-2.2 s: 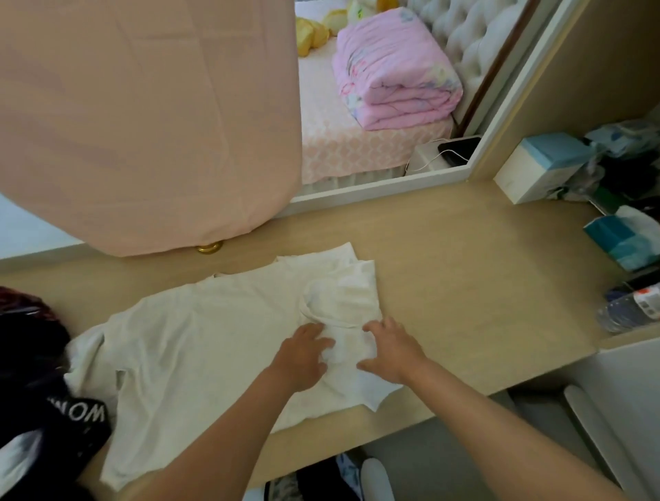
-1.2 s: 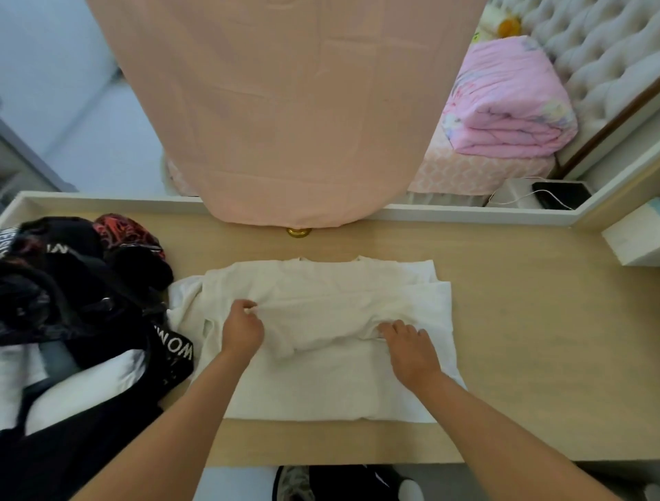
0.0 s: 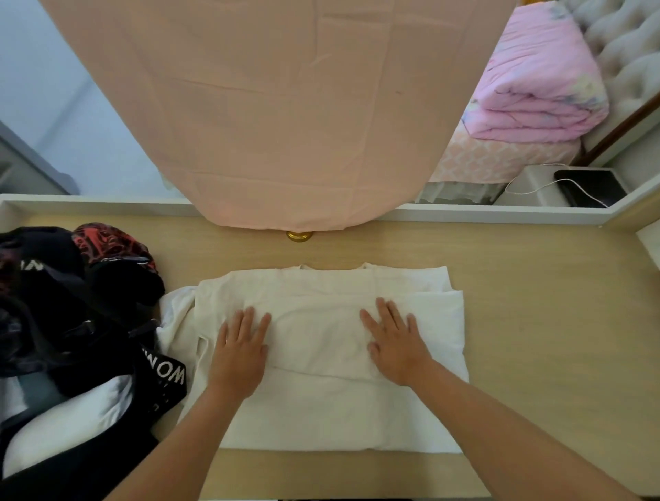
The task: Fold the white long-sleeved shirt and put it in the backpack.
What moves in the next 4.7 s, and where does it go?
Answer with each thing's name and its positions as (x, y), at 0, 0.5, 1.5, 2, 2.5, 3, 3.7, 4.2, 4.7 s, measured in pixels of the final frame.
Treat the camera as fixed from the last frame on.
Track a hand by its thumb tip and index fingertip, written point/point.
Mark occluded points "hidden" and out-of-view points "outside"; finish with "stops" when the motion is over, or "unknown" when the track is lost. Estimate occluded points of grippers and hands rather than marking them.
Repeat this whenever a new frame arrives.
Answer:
white long-sleeved shirt: (325, 358) (349, 364) (369, 358) (355, 359) (369, 371) (376, 374) (381, 369) stops
left hand: (259, 357)/(263, 322) (294, 393)/(297, 356) (149, 412)/(153, 416) (158, 372)/(147, 366) (226, 375)/(226, 340) (245, 354)/(248, 352) (286, 416)/(290, 406) (272, 322)/(270, 311) (306, 362)/(299, 327)
right hand: (373, 342)/(365, 311) (375, 364)/(364, 339) (258, 380)/(249, 336) (174, 385)/(176, 345) (304, 340)/(306, 328) (267, 378)/(268, 340) (393, 354)/(393, 321) (405, 340)/(406, 329) (415, 333)/(411, 293)

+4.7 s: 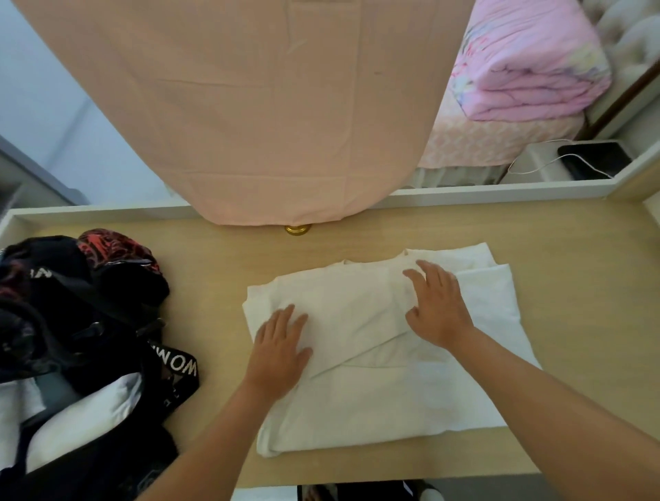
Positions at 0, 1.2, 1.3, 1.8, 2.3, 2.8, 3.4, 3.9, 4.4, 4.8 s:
white long-sleeved shirt: (387, 351) (389, 351) (388, 351) (393, 352) (373, 351) (353, 346) (363, 357) (397, 357) (328, 352) (310, 365)
left hand: (310, 351)/(302, 317) (333, 338)/(331, 310) (328, 339)/(323, 311) (324, 347)/(313, 315) (257, 384)/(253, 357) (216, 395)/(216, 381) (273, 366)/(270, 362) (329, 381)/(340, 348) (308, 431)/(312, 402) (278, 368)/(279, 342)
right hand: (417, 316)/(412, 277) (458, 301)/(465, 311) (459, 290)/(465, 296) (400, 335)/(393, 309) (347, 369)/(307, 346) (247, 325)/(206, 330) (313, 305)/(307, 301) (390, 351)/(388, 326) (366, 363)/(336, 334) (376, 369)/(376, 363)

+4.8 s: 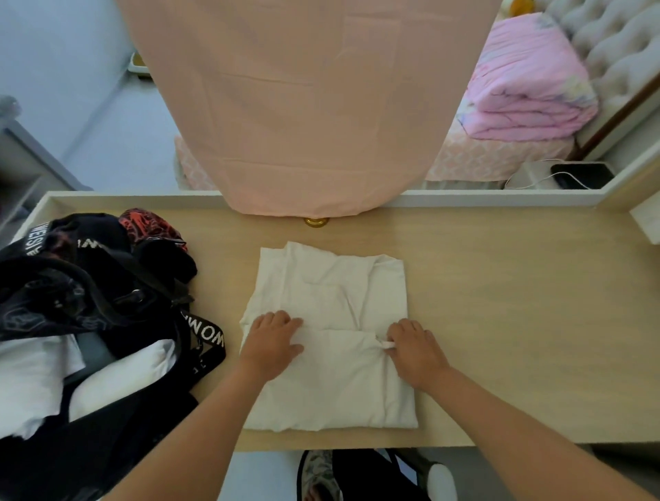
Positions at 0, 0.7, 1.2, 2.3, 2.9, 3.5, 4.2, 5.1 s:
white long-sleeved shirt: (330, 341) (334, 333) (335, 335) (328, 366) (326, 384) (339, 364) (329, 354) (313, 357)
left hand: (300, 342)/(300, 320) (315, 296)/(320, 296) (316, 255)/(339, 230) (310, 350)/(307, 314) (273, 350)/(268, 340) (293, 337)/(295, 310) (322, 343)/(319, 312) (313, 478)/(312, 391)
right hand: (392, 345)/(391, 341) (373, 283)/(368, 288) (364, 268)/(361, 266) (352, 368)/(342, 320) (367, 341)/(363, 317) (385, 321)/(370, 304) (344, 363)/(355, 340) (359, 401)/(339, 382)

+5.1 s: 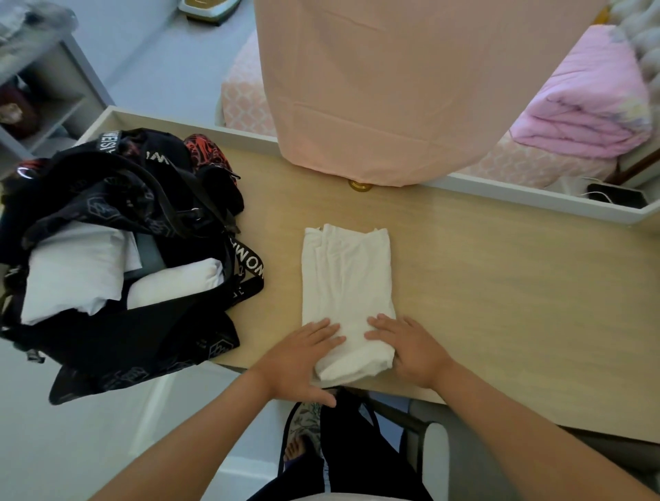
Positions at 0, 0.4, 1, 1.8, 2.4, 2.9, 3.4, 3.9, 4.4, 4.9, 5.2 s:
white long-sleeved shirt: (348, 302) (350, 286) (349, 279) (361, 287) (363, 281) (369, 278) (360, 273) (368, 281) (361, 290) (337, 299) (322, 319)
left hand: (337, 400)/(342, 330) (333, 295)/(326, 312) (352, 339)/(358, 287) (334, 269)/(327, 262) (324, 243)/(319, 260) (356, 261)/(352, 238) (321, 265)/(325, 274) (363, 260)/(355, 246) (353, 269)/(336, 269) (307, 300)/(306, 281) (305, 340)/(308, 302)
right hand: (384, 348)/(365, 330) (380, 310)/(384, 294) (390, 267)/(396, 281) (391, 275)/(398, 269) (405, 254)/(403, 263) (407, 250)/(404, 257) (363, 307)/(366, 255) (364, 297)/(379, 253) (359, 301)/(369, 264) (341, 309)/(335, 280) (333, 340)/(319, 306)

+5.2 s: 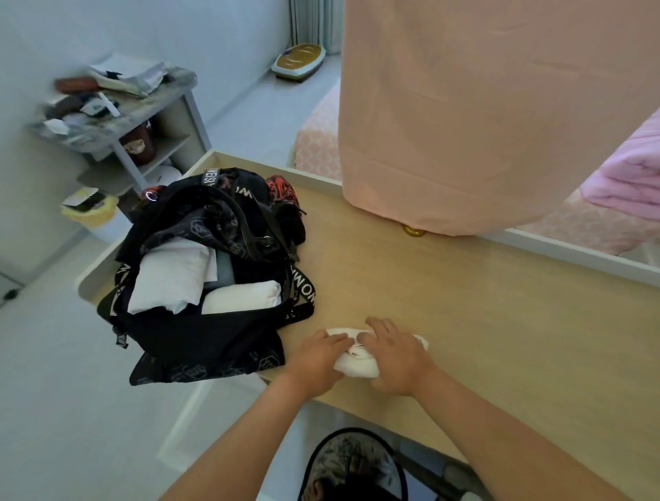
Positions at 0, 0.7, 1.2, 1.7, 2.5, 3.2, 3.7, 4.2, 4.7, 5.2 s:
white long-sleeved shirt: (363, 353) (289, 268) (243, 282) (233, 279) (228, 277) (220, 273) (229, 267) hidden hidden hidden
black and red patterned backpack: (208, 274) (215, 279) (229, 283) (229, 279) (231, 281) (234, 277) (236, 279) (223, 276) (222, 279) (224, 284)
left hand: (345, 371)/(352, 335) (204, 235)/(215, 204) (201, 254)/(212, 245) (208, 197)/(204, 206) (220, 227)/(231, 214) (218, 211)/(227, 206) (147, 223)/(148, 188) (204, 259)/(208, 240) (261, 234)/(258, 211) (266, 251)/(255, 228)
right hand: (371, 376)/(362, 341) (282, 258)/(284, 244) (236, 262)/(239, 227) (226, 255)/(225, 231) (206, 320)/(211, 248) (200, 273)/(217, 243) (232, 222)/(259, 188) (273, 303)/(253, 298) (293, 253)/(287, 242) (285, 254)/(288, 255)

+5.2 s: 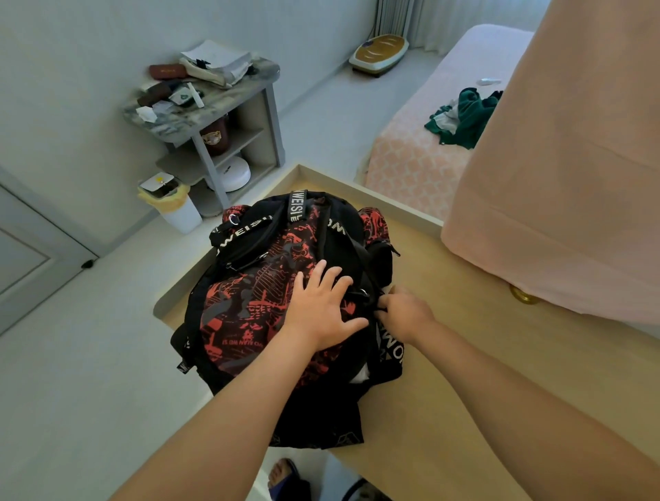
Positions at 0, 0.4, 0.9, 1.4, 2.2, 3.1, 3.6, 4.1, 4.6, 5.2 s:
black and red patterned backpack: (289, 308) (285, 317) (287, 332) (297, 343) (295, 371) (279, 392) (293, 380) (309, 348) (303, 357) (331, 297)
left hand: (363, 315)/(349, 278) (358, 322)/(351, 284) (368, 377)/(352, 397) (359, 409)/(372, 438) (256, 460)/(239, 494) (198, 430)/(187, 453) (207, 388)/(207, 395) (210, 319)/(216, 313) (284, 407)/(280, 357) (320, 332)/(310, 293)
right hand: (375, 309)/(376, 307) (370, 343)/(381, 341) (375, 388)/(382, 389) (385, 410)/(360, 385) (259, 491)/(264, 443) (243, 456)/(254, 438) (226, 434)/(235, 406) (242, 406)/(242, 394) (309, 417)/(349, 367) (352, 335)/(370, 297)

